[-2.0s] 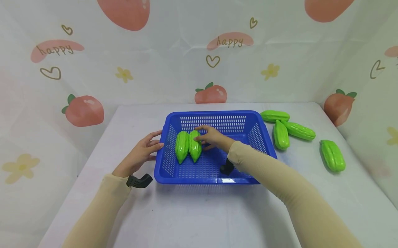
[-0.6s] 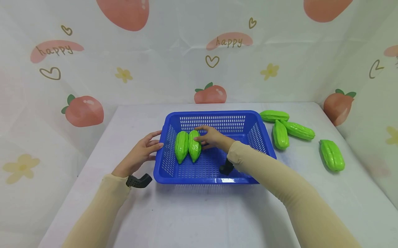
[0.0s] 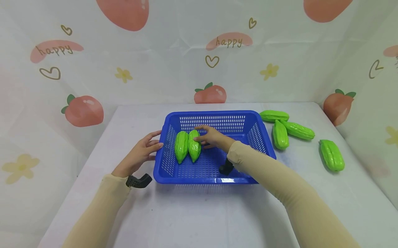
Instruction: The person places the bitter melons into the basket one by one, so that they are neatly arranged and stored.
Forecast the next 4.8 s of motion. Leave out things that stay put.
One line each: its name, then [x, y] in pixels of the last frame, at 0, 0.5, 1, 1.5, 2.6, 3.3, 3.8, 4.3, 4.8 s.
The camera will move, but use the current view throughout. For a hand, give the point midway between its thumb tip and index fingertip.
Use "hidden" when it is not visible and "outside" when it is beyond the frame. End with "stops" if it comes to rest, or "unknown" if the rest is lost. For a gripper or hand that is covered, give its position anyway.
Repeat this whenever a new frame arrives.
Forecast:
right hand: [192, 134] [192, 134] [194, 132] [204, 122] [308, 101] [297, 133] [288, 134] [285, 134] [283, 136]

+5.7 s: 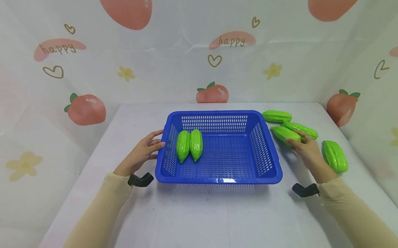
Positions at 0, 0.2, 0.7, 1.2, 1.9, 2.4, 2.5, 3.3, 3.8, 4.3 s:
green bitter melon: [285, 135] [287, 134] [293, 133] [302, 118] [282, 103] [250, 112] [244, 113] [220, 132] [215, 141] [211, 144]
right hand: [289, 134] [291, 132] [300, 125] [315, 109] [297, 88] [258, 93] [251, 95] [218, 116] [211, 126] [207, 129]

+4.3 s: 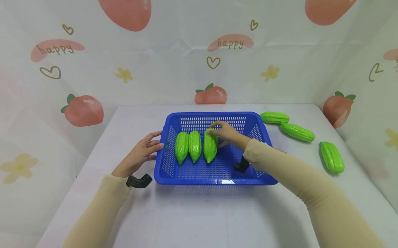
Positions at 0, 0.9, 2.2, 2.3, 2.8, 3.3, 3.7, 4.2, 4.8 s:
right hand: [206, 130] [206, 134] [203, 135] [203, 135] [203, 135] [203, 134] [203, 134] [204, 133] [211, 120]

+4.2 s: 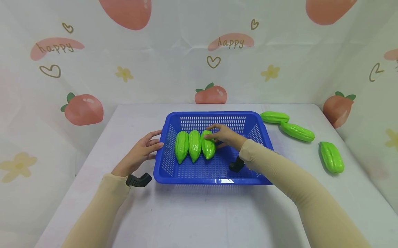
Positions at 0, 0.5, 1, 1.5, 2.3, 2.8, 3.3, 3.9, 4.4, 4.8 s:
right hand: [204, 133] [211, 119] [244, 104] [297, 102] [339, 124] unknown

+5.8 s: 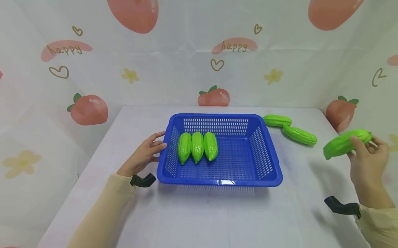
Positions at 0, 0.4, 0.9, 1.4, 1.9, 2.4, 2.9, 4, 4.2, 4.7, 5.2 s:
green bitter melon: [337, 142] [333, 129] [299, 118] [268, 114] [243, 115] [230, 131] [226, 142] [224, 147] stops

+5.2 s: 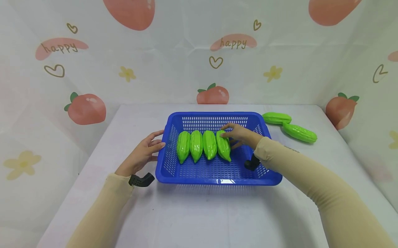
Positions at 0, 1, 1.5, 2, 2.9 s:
right hand: [220, 133] [220, 133] [220, 132] [226, 120] [291, 85]

